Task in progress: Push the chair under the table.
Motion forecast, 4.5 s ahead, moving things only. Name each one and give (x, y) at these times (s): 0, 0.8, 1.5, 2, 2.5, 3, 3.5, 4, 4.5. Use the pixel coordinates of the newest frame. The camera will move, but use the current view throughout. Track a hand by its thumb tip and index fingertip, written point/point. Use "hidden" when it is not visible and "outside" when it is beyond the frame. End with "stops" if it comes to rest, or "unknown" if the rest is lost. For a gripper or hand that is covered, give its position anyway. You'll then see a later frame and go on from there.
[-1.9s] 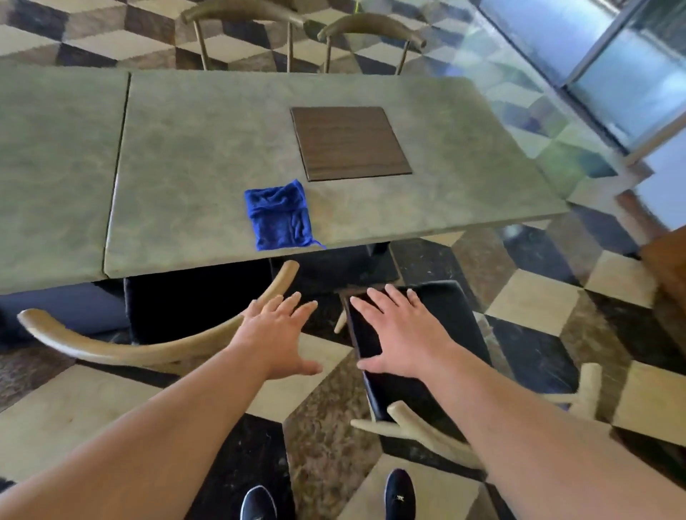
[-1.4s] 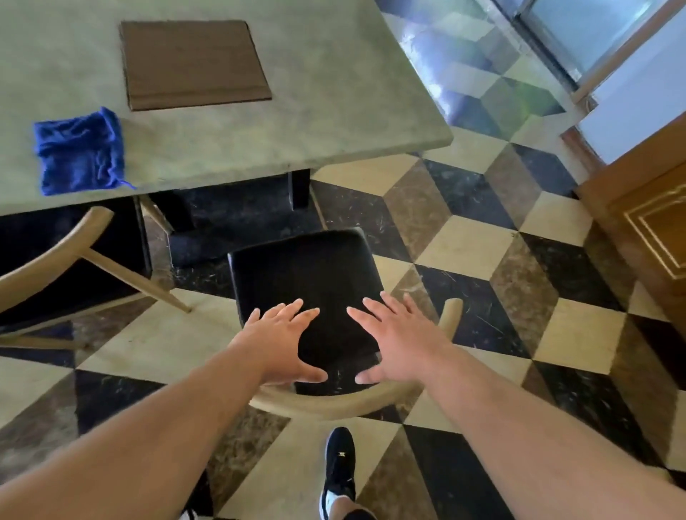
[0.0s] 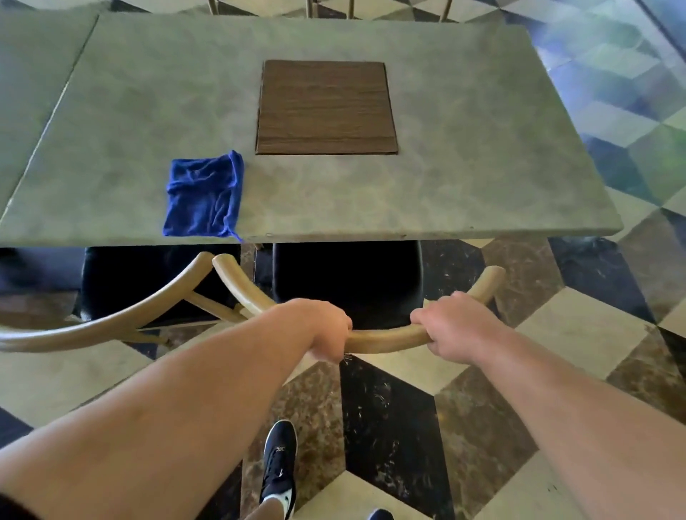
wooden chair with black seat: (150, 289) (121, 291) (115, 288) (114, 284) (58, 268) stops
left hand: (333, 351)/(341, 342) (223, 311)/(215, 264) (142, 305)/(147, 292) (163, 309)/(163, 297) (229, 230)/(215, 188) (581, 83)/(491, 38) outside outside outside
right hand: (432, 338)/(429, 337) (384, 333)/(380, 325) (251, 311)/(256, 292) (257, 313)/(268, 290) (254, 240)/(290, 182) (599, 105)/(632, 39) outside outside outside

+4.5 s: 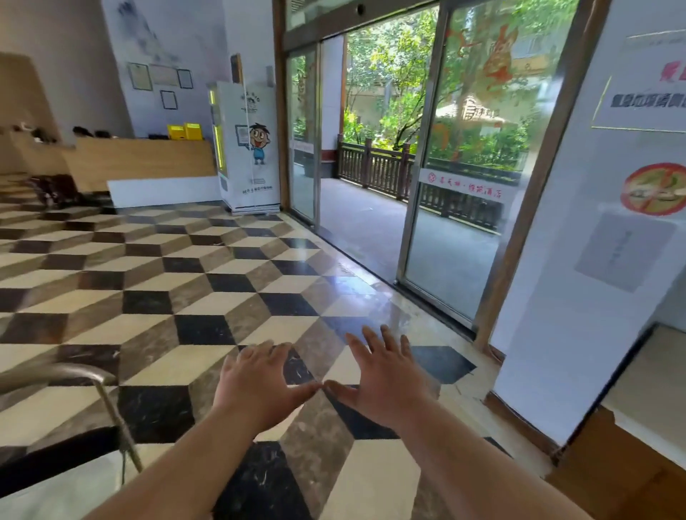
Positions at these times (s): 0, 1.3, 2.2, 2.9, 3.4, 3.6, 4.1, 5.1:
wooden chair with black seat: (54, 429) (54, 429) (54, 429) (54, 429) (54, 429) (54, 429) (54, 429) (17, 482)
left hand: (326, 375)/(287, 340) (199, 236)/(170, 232) (81, 224)/(36, 232) outside outside outside outside/(19, 379) (50, 385)/(41, 396)
right hand: (325, 379)/(347, 329) (200, 236)/(204, 221) (81, 226)/(65, 215) outside outside outside outside outside

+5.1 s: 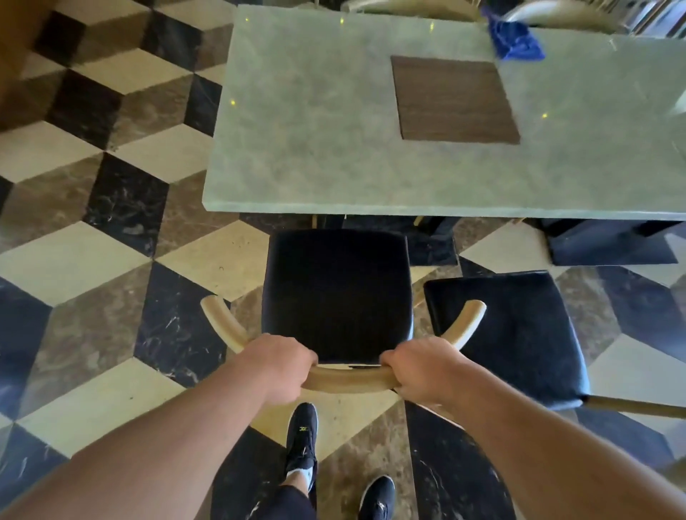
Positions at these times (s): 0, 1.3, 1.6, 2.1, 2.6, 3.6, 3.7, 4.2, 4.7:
wooden chair with black seat: (338, 300) (346, 262) (344, 264) (344, 266) (343, 254) stops
wooden chair with black seat: (514, 338) (514, 338) (514, 338) (514, 338) (514, 338) (476, 340) (477, 338) (481, 310) (479, 272)
left hand: (290, 375)/(309, 371) (309, 282)/(327, 285) (308, 276)/(320, 282) (324, 300)/(319, 285) (480, 340)/(466, 260) (608, 490)/(613, 470) (610, 483)/(617, 470) (614, 414)/(626, 403) (579, 297)/(589, 295)
right hand: (400, 381)/(388, 374) (393, 286)/(383, 280) (395, 285)/(387, 280) (384, 302)/(386, 280) (482, 348)/(498, 268) outside/(685, 467) outside outside (654, 315)/(655, 309)

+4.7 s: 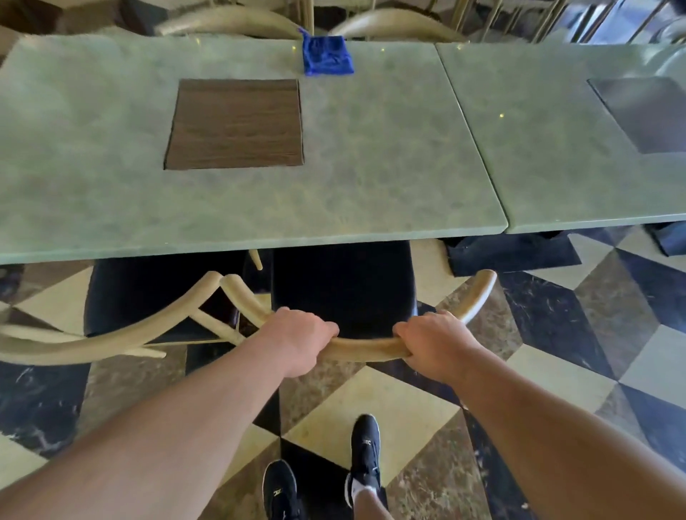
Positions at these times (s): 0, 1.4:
wooden chair with black seat: (343, 295) (366, 289)
left hand: (311, 340)/(329, 336) (180, 324)/(184, 297)
right hand: (398, 354)/(397, 348) (270, 306)/(268, 290)

